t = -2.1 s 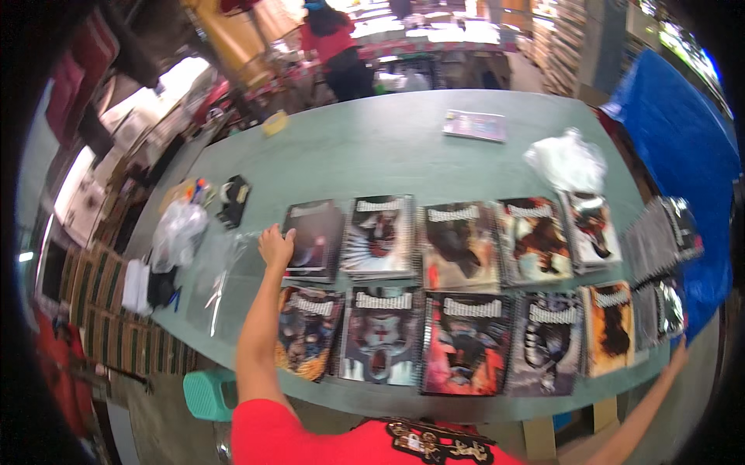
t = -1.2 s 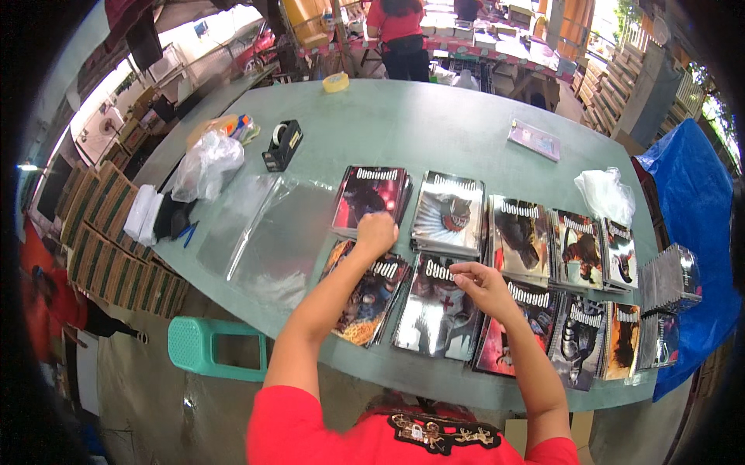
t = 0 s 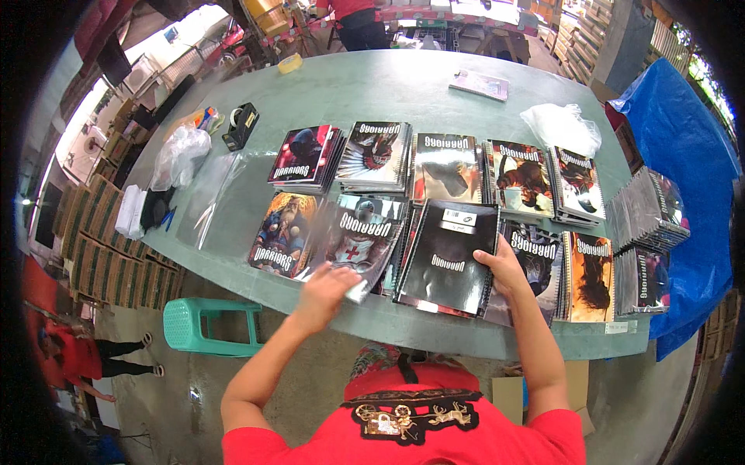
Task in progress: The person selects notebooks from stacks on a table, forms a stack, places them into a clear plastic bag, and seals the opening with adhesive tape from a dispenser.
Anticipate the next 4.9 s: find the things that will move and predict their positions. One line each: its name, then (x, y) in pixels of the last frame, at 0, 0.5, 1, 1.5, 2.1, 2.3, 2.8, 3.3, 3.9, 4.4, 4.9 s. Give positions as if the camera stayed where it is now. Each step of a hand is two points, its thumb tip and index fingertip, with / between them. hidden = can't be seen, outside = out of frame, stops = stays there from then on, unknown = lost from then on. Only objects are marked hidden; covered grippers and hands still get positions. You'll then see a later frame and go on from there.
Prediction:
stack of spiral notebooks: (449, 257) (453, 251) (511, 260) (558, 281) (582, 288) (579, 294) (573, 292) (578, 293) (578, 342) (569, 348) (584, 334)
left hand: (342, 288)/(347, 273) (395, 167)/(390, 148) (487, 219)/(479, 206) (546, 158)/(539, 155) (489, 215)/(474, 189) (554, 248)/(535, 221) (605, 237)/(585, 226) (551, 159)/(550, 150) (569, 201)/(568, 198) (597, 266)/(612, 269) (585, 308)/(600, 319)
right hand: (473, 255)/(476, 232) (467, 262)/(478, 242) (533, 250)/(531, 242) (591, 272)/(583, 261) (609, 286)/(602, 274) (625, 273)/(603, 269) (607, 285)/(599, 274) (611, 300)/(600, 285) (609, 342)/(603, 325) (594, 370)/(587, 350) (608, 354)/(586, 341)

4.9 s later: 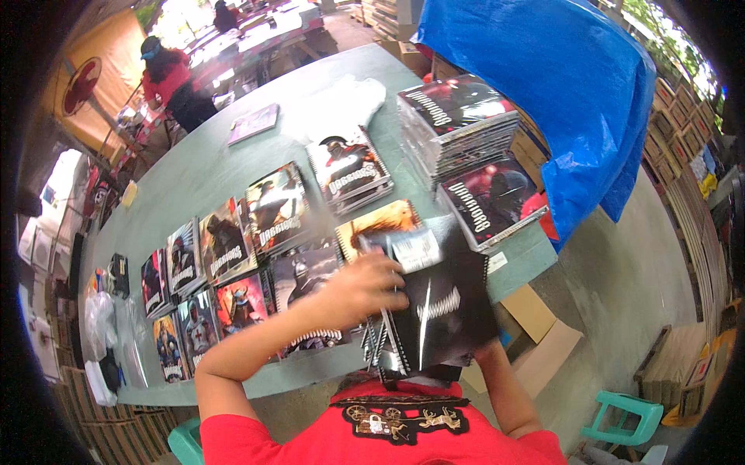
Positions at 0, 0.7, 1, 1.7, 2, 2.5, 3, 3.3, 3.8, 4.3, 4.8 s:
stack of spiral notebooks: (431, 305) (204, 438) (149, 420) (119, 363) (124, 361) (126, 361) (127, 362) (129, 360) (145, 369) (136, 340) (140, 341)
left hand: (374, 300)/(402, 300) (189, 442)/(192, 429) (152, 432)/(140, 418) (123, 375)/(115, 358) (131, 374)/(118, 350) (136, 378)/(119, 347) (133, 377)/(120, 347) (141, 374)/(128, 353) (152, 373)/(145, 356) (133, 368)/(145, 354) (138, 369)/(149, 359)
right hand: (481, 305)/(449, 303) (217, 435)/(222, 426) (156, 416)/(158, 401) (124, 369)/(122, 343) (125, 374)/(127, 344) (129, 379)/(132, 343) (137, 376)/(136, 364) (128, 374)/(132, 345) (145, 371)/(144, 354) (146, 359)/(159, 353) (149, 354)/(165, 351)

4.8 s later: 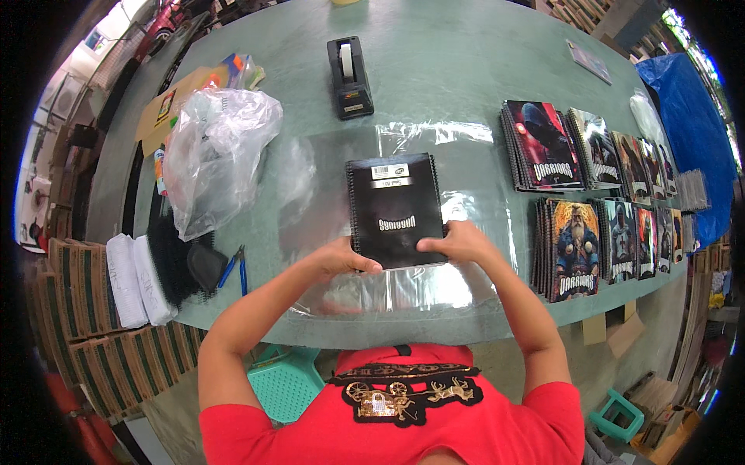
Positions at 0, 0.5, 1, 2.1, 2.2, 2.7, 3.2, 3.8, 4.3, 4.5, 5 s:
clear plastic wrapping sheet: (428, 215) (437, 214) (435, 220) (411, 211) (414, 210) (402, 206) (378, 207) (399, 203) (403, 211) stops
left hand: (378, 273)/(379, 250) (384, 269)/(381, 248) (380, 257)/(374, 242) (384, 186)/(370, 159) (385, 187)/(374, 159) (323, 126)/(318, 124) (309, 191)/(299, 187) (418, 231)/(408, 228) (384, 241)/(379, 239) (375, 157)/(380, 141) (338, 79)/(336, 88)
right hand: (420, 242)/(444, 240) (482, 222)/(483, 206) (489, 225)/(483, 218) (395, 227)/(405, 227) (399, 227)/(405, 225) (398, 232)/(407, 203) (395, 225)/(406, 195) (412, 248)/(399, 187) (415, 254)/(405, 222) (415, 253)/(412, 223) (406, 222)/(414, 221)

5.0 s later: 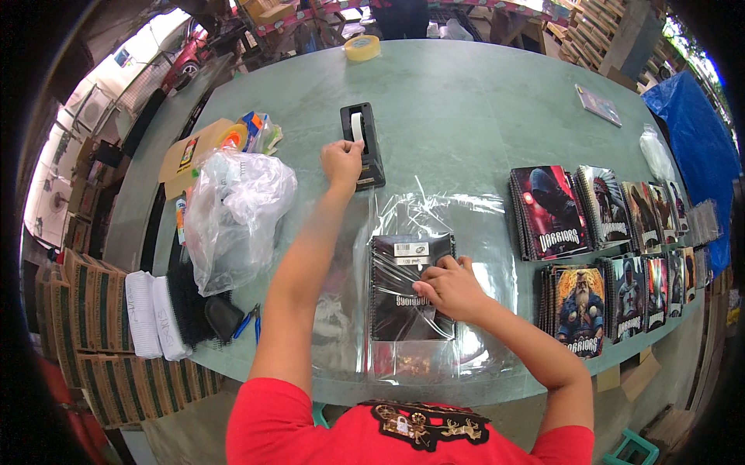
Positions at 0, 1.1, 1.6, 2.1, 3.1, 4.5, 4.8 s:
stack of spiral notebooks: (412, 287) (415, 286) (430, 327) (436, 358) (429, 313) stops
clear plastic wrapping sheet: (412, 285) (415, 283) (429, 314) (435, 345) (428, 311) stops
left hand: (356, 146)/(354, 155) (401, 265)/(376, 251) (392, 347)/(377, 273) (401, 384)/(412, 379) (422, 219)/(415, 189) (416, 276)/(426, 257) (394, 275)/(392, 250)
right hand: (415, 295)/(423, 292) (436, 280)/(464, 252) (457, 355)/(474, 282) (501, 357)/(505, 342) (453, 328)/(466, 314) (451, 335)/(440, 326) (452, 333)/(442, 325)

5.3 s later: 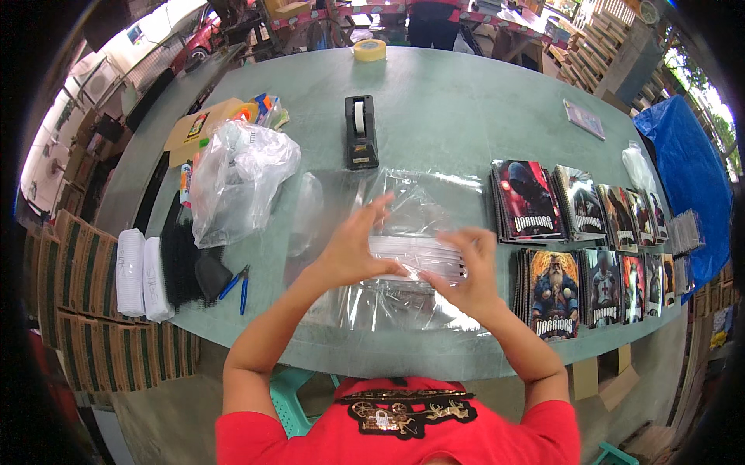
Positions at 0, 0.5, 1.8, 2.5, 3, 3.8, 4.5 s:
stack of spiral notebooks: (416, 259) (418, 262) (404, 264) (401, 256) (407, 260) (439, 278) (434, 271)
clear plastic wrapping sheet: (416, 259) (418, 260) (404, 264) (401, 256) (408, 264) (438, 282) (433, 275)
left hand: (398, 259)/(398, 212) (414, 266)/(411, 251) (366, 133)/(356, 139) (406, 285)/(406, 293) (479, 355)/(476, 348) (408, 357)/(399, 350) (371, 343)/(396, 343)
right hand: (429, 274)/(440, 244) (431, 256)/(428, 248) (437, 298)/(401, 274) (427, 282)/(397, 263) (384, 275)/(371, 217) (516, 285)/(517, 252) (444, 306)/(444, 276)

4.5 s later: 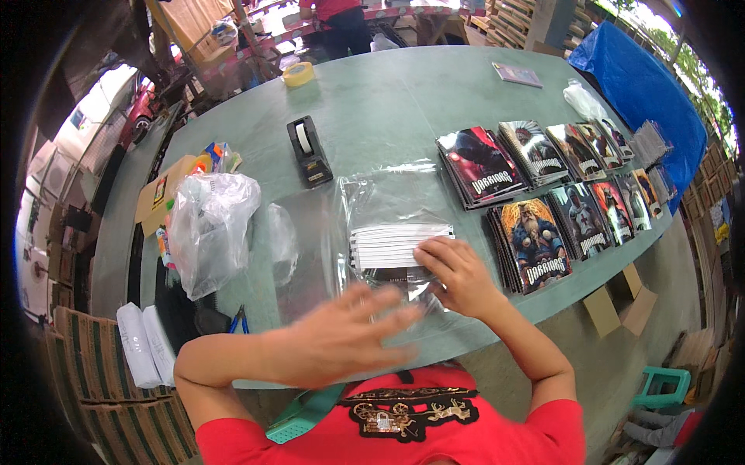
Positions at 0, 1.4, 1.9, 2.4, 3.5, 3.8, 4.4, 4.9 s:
stack of spiral notebooks: (402, 249) (404, 268) (406, 261) (404, 263) (402, 271) (406, 251) (407, 306) (564, 261)
clear plastic wrapping sheet: (402, 252) (402, 268) (406, 261) (404, 263) (402, 271) (406, 251) (407, 306) (564, 261)
left hand: (368, 332)/(391, 326) (400, 283)/(396, 252) (393, 268)/(387, 236) (389, 300)/(395, 280) (299, 191)/(295, 196) (351, 266)/(363, 281) (348, 329)/(355, 326) (576, 355)/(574, 297)
right hand: (430, 283)/(418, 255) (426, 296)/(412, 280) (419, 255)/(431, 232) (428, 290)/(416, 274) (424, 293)/(394, 270) (422, 275)/(398, 254) (475, 275)/(466, 278) (571, 251)/(536, 259)

